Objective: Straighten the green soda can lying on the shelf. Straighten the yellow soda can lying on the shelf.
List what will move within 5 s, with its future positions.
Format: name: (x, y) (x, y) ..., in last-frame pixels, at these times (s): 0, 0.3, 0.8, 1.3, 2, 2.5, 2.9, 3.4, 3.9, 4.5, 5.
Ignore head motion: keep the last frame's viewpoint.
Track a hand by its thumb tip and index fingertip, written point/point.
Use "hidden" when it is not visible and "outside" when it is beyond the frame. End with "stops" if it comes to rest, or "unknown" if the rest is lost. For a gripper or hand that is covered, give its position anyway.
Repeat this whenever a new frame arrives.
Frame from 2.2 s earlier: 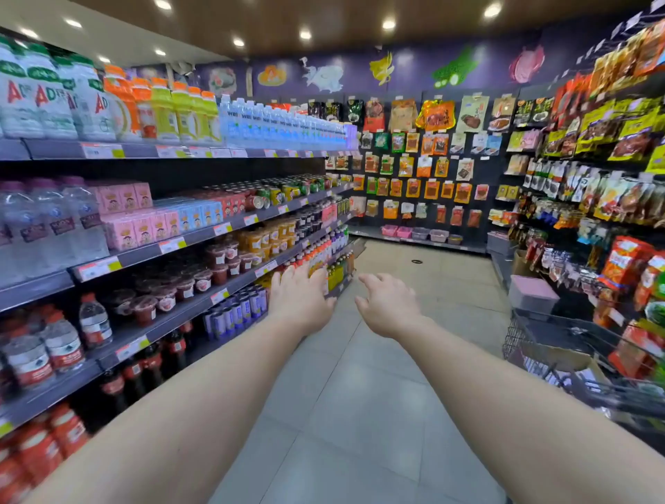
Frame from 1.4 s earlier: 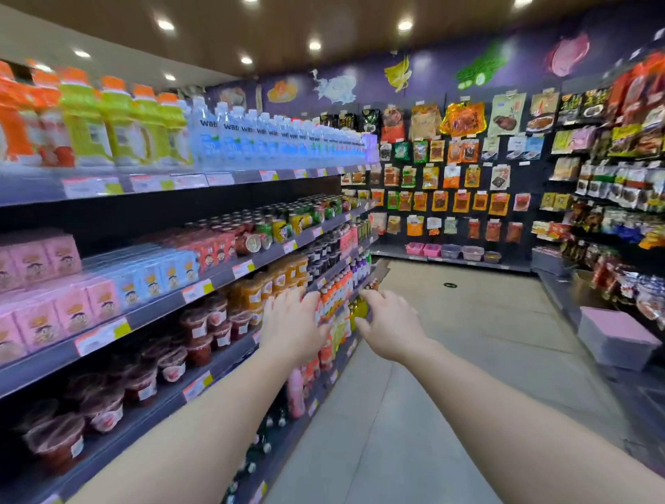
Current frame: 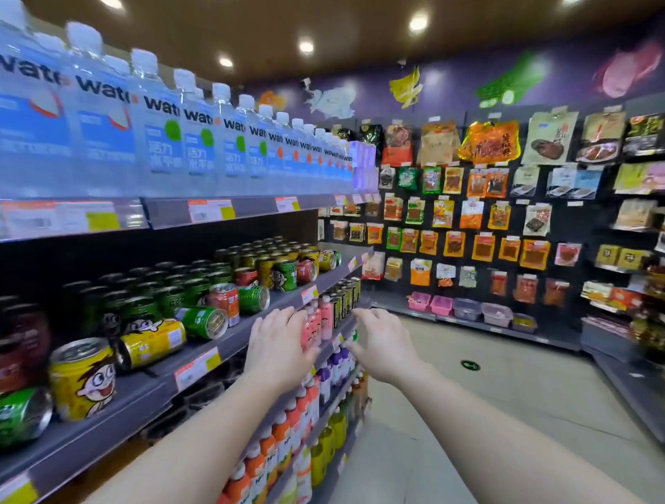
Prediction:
left hand: (320, 342)/(305, 307) (344, 309)/(333, 286) (340, 268)/(328, 250) (336, 256)/(327, 237) (330, 267)/(327, 251) (327, 241)/(311, 233) (325, 281)/(310, 261) (321, 261)/(307, 253) (283, 288)/(261, 280) (265, 284)/(247, 284) (235, 301)/(216, 309)
right hand: (347, 335)/(353, 307) (361, 302)/(364, 282) (344, 272)/(346, 256) (339, 257)/(341, 244) (338, 252)/(337, 247) (336, 241)/(335, 239) (323, 268)/(316, 260) (311, 270)/(302, 258) (293, 285)/(280, 267) (259, 288)/(253, 277) (235, 329)/(222, 307)

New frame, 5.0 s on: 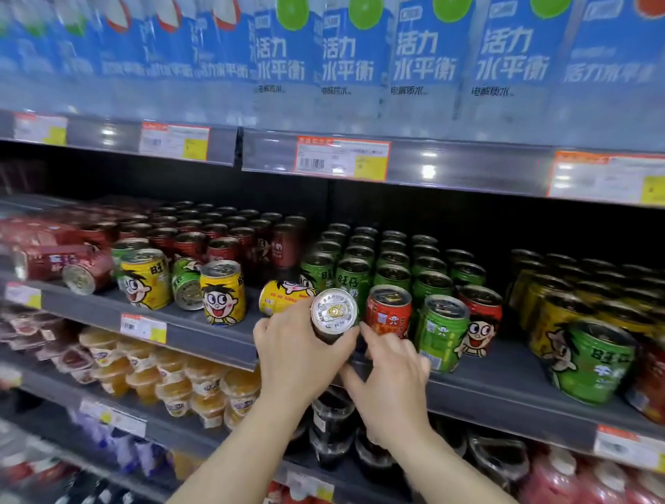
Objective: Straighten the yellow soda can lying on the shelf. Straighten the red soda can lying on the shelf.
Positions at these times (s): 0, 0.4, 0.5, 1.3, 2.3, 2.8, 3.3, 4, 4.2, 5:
green milk can: (189, 286) (189, 286) (189, 286) (189, 286) (183, 282) (196, 286) (181, 284) (171, 283) stops
red milk can: (91, 272) (91, 272) (91, 272) (91, 272) (91, 272) (91, 272) (91, 272) (97, 262) (97, 264) (72, 260)
left hand: (355, 322)/(329, 314) (248, 286)/(235, 269) (236, 279)/(224, 258) (266, 304)/(259, 254) (125, 282)/(114, 273) (133, 291)/(115, 298) (119, 294)/(127, 284) (97, 287)/(90, 252) (96, 288)/(91, 256) (38, 263)/(39, 251)
right hand: (341, 358)/(358, 317) (287, 323)/(304, 299) (277, 322)/(305, 283) (269, 325)/(287, 313) (150, 291)/(178, 267) (159, 290)/(200, 279) (151, 275)/(201, 258) (90, 286)/(104, 280) (86, 283)/(95, 279) (52, 279)/(59, 279)

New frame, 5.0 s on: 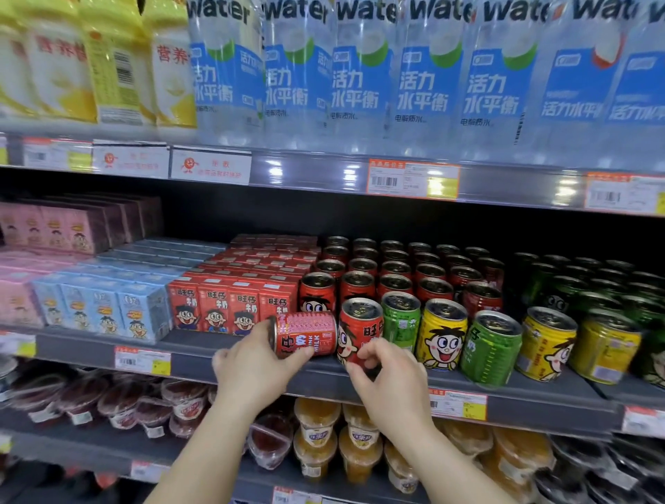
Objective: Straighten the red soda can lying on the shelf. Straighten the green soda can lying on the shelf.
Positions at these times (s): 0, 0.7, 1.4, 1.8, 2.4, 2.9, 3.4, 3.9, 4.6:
green milk can: (490, 347) (490, 347) (489, 344) (494, 345) (506, 348) (664, 363) outside outside outside
red milk can: (359, 330) (355, 331) (360, 309) stops
green milk can: (400, 320) (400, 320) (397, 324) (394, 324) (395, 333) (530, 361) outside outside outside
left hand: (311, 339)/(271, 318) (317, 337)/(289, 314) (422, 348)/(397, 311) (427, 333)/(384, 289) (433, 338)/(382, 300) (592, 365)/(543, 320) outside outside outside
right hand: (346, 358)/(356, 357) (356, 345)/(377, 332) (460, 351)/(489, 349) (474, 351)/(499, 339) (476, 355)/(499, 344) (601, 366)/(619, 346) outside outside outside

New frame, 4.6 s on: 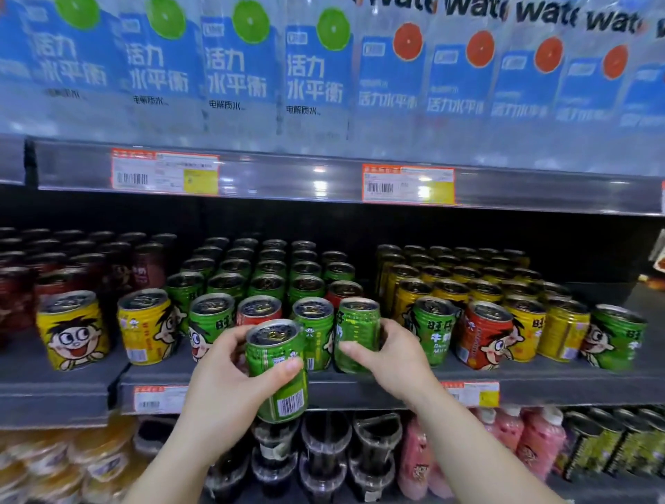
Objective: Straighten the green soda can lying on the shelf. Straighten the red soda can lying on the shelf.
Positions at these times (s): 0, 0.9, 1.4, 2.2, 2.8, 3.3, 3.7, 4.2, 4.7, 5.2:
green milk can: (357, 334) (381, 316) stops
green milk can: (276, 370) (286, 354) (274, 358) (380, 344) (370, 332) (358, 327) stops
red milk can: (344, 294) (344, 294) (344, 293) (440, 324) (420, 335) (378, 345) (357, 356) (129, 382) outside (16, 328)
red milk can: (259, 313) (259, 313) (259, 313) (259, 313) (259, 313) (263, 330) (264, 329) outside outside outside
left hand: (301, 366)/(274, 333) (314, 349)/(280, 314) (301, 355)/(268, 318) (405, 330)/(362, 297) (377, 346)/(356, 327) (287, 342)/(237, 333) (283, 335)/(249, 337) (29, 381)/outside outside outside
right hand: (339, 342)/(361, 326) (345, 278)/(361, 260) (339, 300)/(353, 297) (431, 308)/(440, 291) (408, 320)/(425, 305) (372, 334)/(380, 312) (351, 348)/(355, 324) (85, 382)/(108, 351) outside outside/(13, 279)

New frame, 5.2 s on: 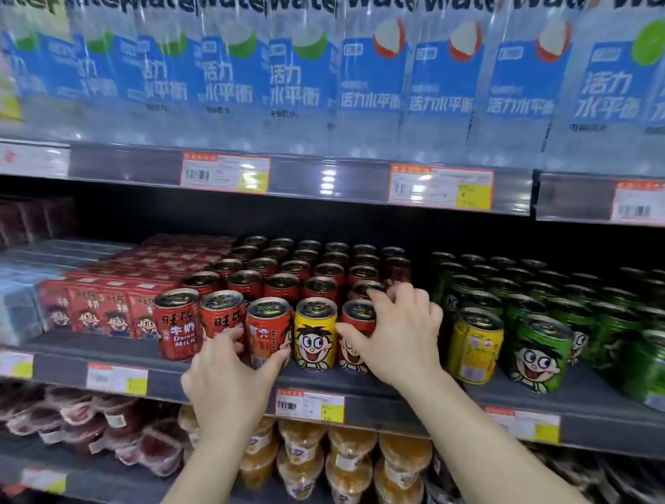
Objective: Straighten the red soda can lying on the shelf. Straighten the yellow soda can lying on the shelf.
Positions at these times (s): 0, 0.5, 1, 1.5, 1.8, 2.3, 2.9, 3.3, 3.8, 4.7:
yellow milk can: (476, 345) (476, 345) (476, 345) (493, 346) outside outside outside outside outside outside
yellow milk can: (316, 333) (309, 334) (373, 364) (401, 373) (550, 405) outside outside outside outside outside
left hand: (289, 346)/(243, 334) (324, 366)/(284, 317) (406, 395)/(379, 358) (460, 423)/(417, 361) (643, 484)/(577, 401) outside outside outside outside outside
right hand: (337, 319)/(369, 291) (285, 327)/(326, 306) (468, 349)/(521, 330) (467, 351)/(507, 328) (661, 405)/outside outside outside outside outside outside

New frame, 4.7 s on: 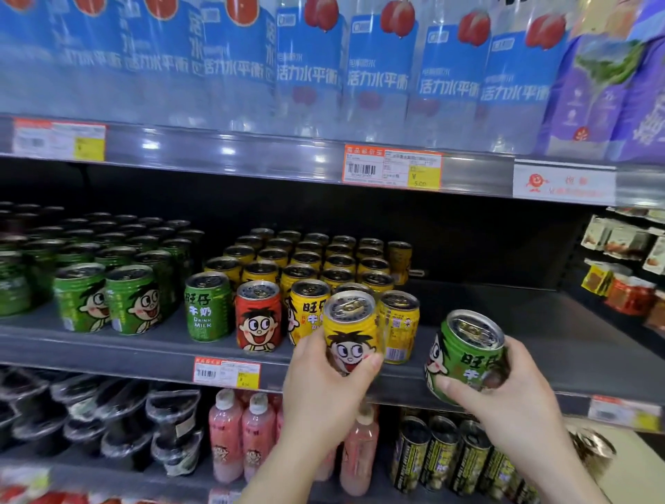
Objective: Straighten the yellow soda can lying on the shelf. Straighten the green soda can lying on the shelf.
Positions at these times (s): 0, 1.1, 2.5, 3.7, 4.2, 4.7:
green milk can: (465, 358) (352, 356) (149, 326) (35, 290) stops
yellow milk can: (350, 331) (228, 304) (232, 303) (232, 303) (232, 303) (227, 303)
green milk can: (209, 306) (209, 306) (107, 289) hidden hidden hidden
left hand: (379, 355)/(355, 336) (249, 319)/(203, 302) (111, 296)/(73, 270) unknown
right hand: (431, 381)/(473, 335) (320, 393)/(356, 328) (95, 359)/(146, 304) outside/(34, 266) (221, 318)/(257, 294) (237, 314)/(275, 290)

